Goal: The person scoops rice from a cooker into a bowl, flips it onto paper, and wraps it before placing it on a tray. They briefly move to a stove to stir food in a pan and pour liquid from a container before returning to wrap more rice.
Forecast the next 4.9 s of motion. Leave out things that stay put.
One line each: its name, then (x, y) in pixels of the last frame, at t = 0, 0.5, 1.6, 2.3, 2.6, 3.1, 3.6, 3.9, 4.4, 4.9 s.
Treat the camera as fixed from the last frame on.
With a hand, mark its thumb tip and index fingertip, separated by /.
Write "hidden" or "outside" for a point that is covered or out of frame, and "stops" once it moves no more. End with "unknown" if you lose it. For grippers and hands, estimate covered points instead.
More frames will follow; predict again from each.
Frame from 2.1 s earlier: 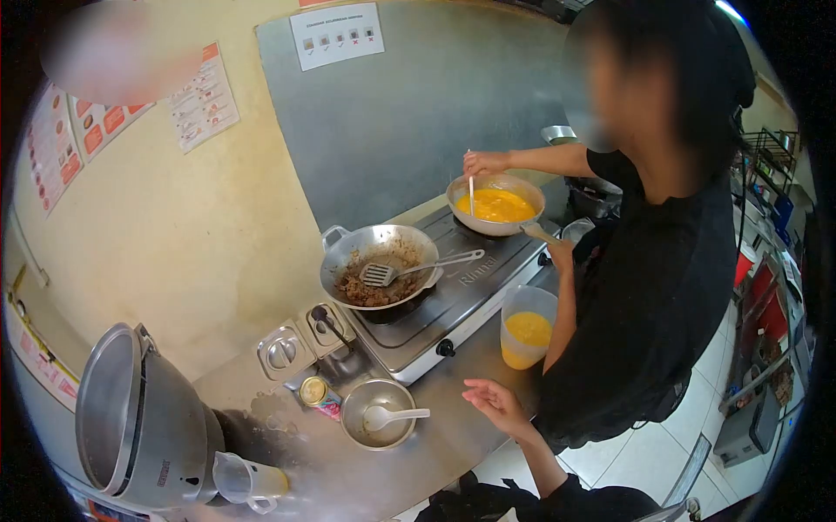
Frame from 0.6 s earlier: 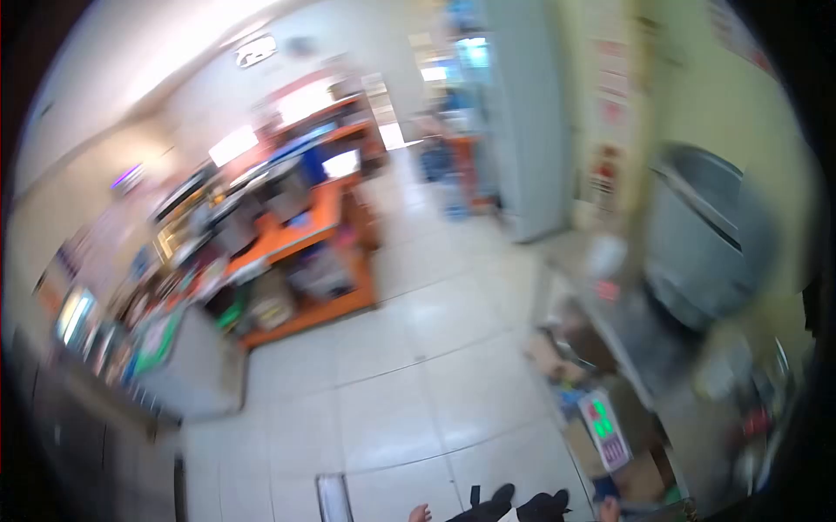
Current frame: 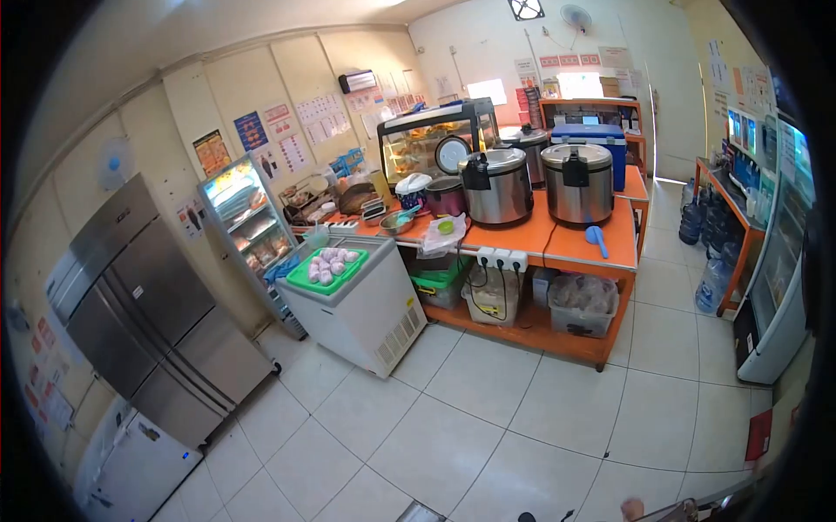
white rice cooker lid: (414, 183) (414, 183) (415, 184) (419, 156) stops
white rice paddle: hidden hidden (453, 197) (453, 197) (455, 201) (448, 183) (437, 174) (412, 178) (402, 185) (421, 174)
small green bowl: (445, 227) (445, 227) (445, 227) (445, 227) (445, 227) (448, 226) (413, 198) (396, 197) (389, 192) (407, 187)

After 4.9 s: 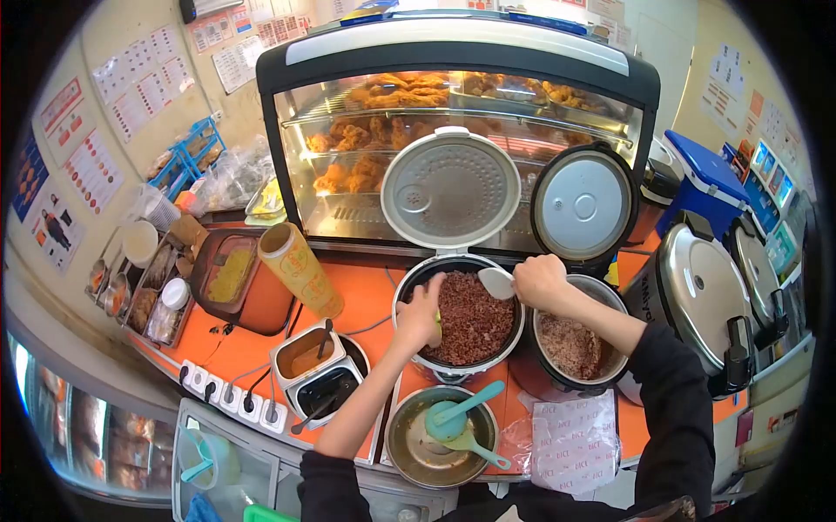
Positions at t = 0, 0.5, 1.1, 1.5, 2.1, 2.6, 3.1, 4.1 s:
white rice cooker lid: (451, 189) (451, 189) (451, 189) (451, 189) (451, 189) (451, 189) (451, 191) (458, 302)
white rice paddle: (498, 282) (486, 305) (490, 305) (466, 300) (468, 299) (475, 305) (494, 105) (430, 317)
small green bowl: (435, 320) (467, 315) (446, 309) (444, 303) (442, 307) (434, 299) (429, 295) (340, 345)
round portion of red rice: hidden hidden (461, 300) (455, 296) (451, 307) (439, 296) (439, 292) (345, 356)
left hand: (434, 341)/(438, 274) (466, 338)/(468, 275) (468, 331)/(415, 274) (471, 324)/(413, 272) (467, 325)/(409, 278) (466, 316)/(404, 268) (452, 312)/(382, 277) (378, 356)/(277, 337)
right hand: (520, 291)/(526, 290) (497, 323)/(502, 326) (518, 336)/(510, 322) (498, 305)/(495, 316) (499, 301)/(496, 323) (507, 313)/(517, 318) (500, 153)/(510, 149) (431, 329)/(437, 305)

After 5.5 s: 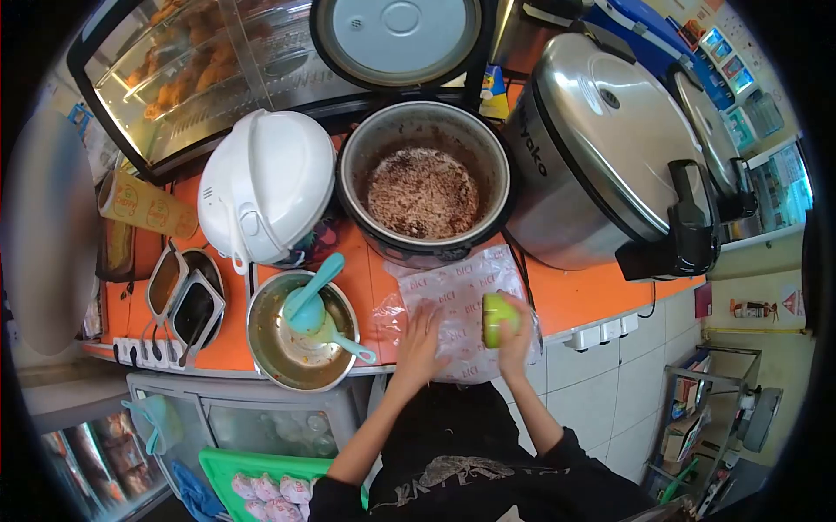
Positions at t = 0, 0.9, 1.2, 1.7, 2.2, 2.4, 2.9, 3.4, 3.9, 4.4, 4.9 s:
small green bowl: (499, 320) (559, 293) stops
printed rice wrapping paper: (462, 315) (478, 324) (477, 329) (471, 311) (474, 324) (480, 327) (477, 332) (479, 330) (475, 327) outside outside
left hand: (449, 360)/(436, 306) (441, 378)/(431, 366) (449, 386)/(445, 366) (448, 338)/(444, 329) (467, 330)/(436, 326) (455, 338)/(444, 321) (449, 344)/(449, 333) (453, 321)/(454, 308) (454, 320)/(454, 308) (376, 504)/(365, 497) outside
right hand: (495, 320)/(494, 298) (517, 372)/(520, 344) (524, 370)/(514, 358) (501, 308)/(500, 296) (502, 340)/(493, 335) (504, 345)/(497, 340) (499, 337)/(495, 322) (496, 317)/(493, 308) (469, 327)/(485, 304) (375, 485)/(365, 477) outside

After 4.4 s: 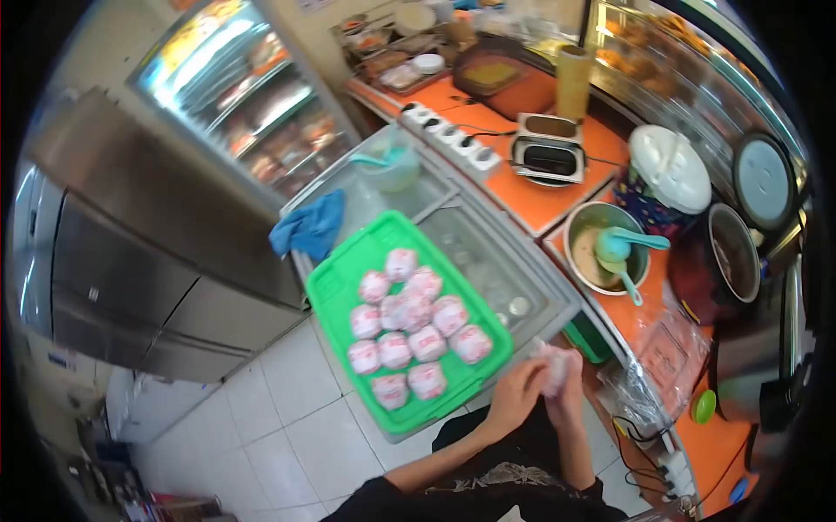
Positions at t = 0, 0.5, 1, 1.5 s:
printed rice wrapping paper: (553, 369) (402, 349) hidden hidden
clear plastic bag of wrapping papers: (664, 359) (664, 359) (677, 347) (698, 336)
left hand: (557, 375)/(558, 361) (359, 327)/(356, 325) (459, 325)/(443, 311) (678, 343)/(673, 305)
right hand: (579, 361)/(567, 353) (393, 361)/(394, 337) (651, 359)/(684, 351) (668, 370)/(672, 360)

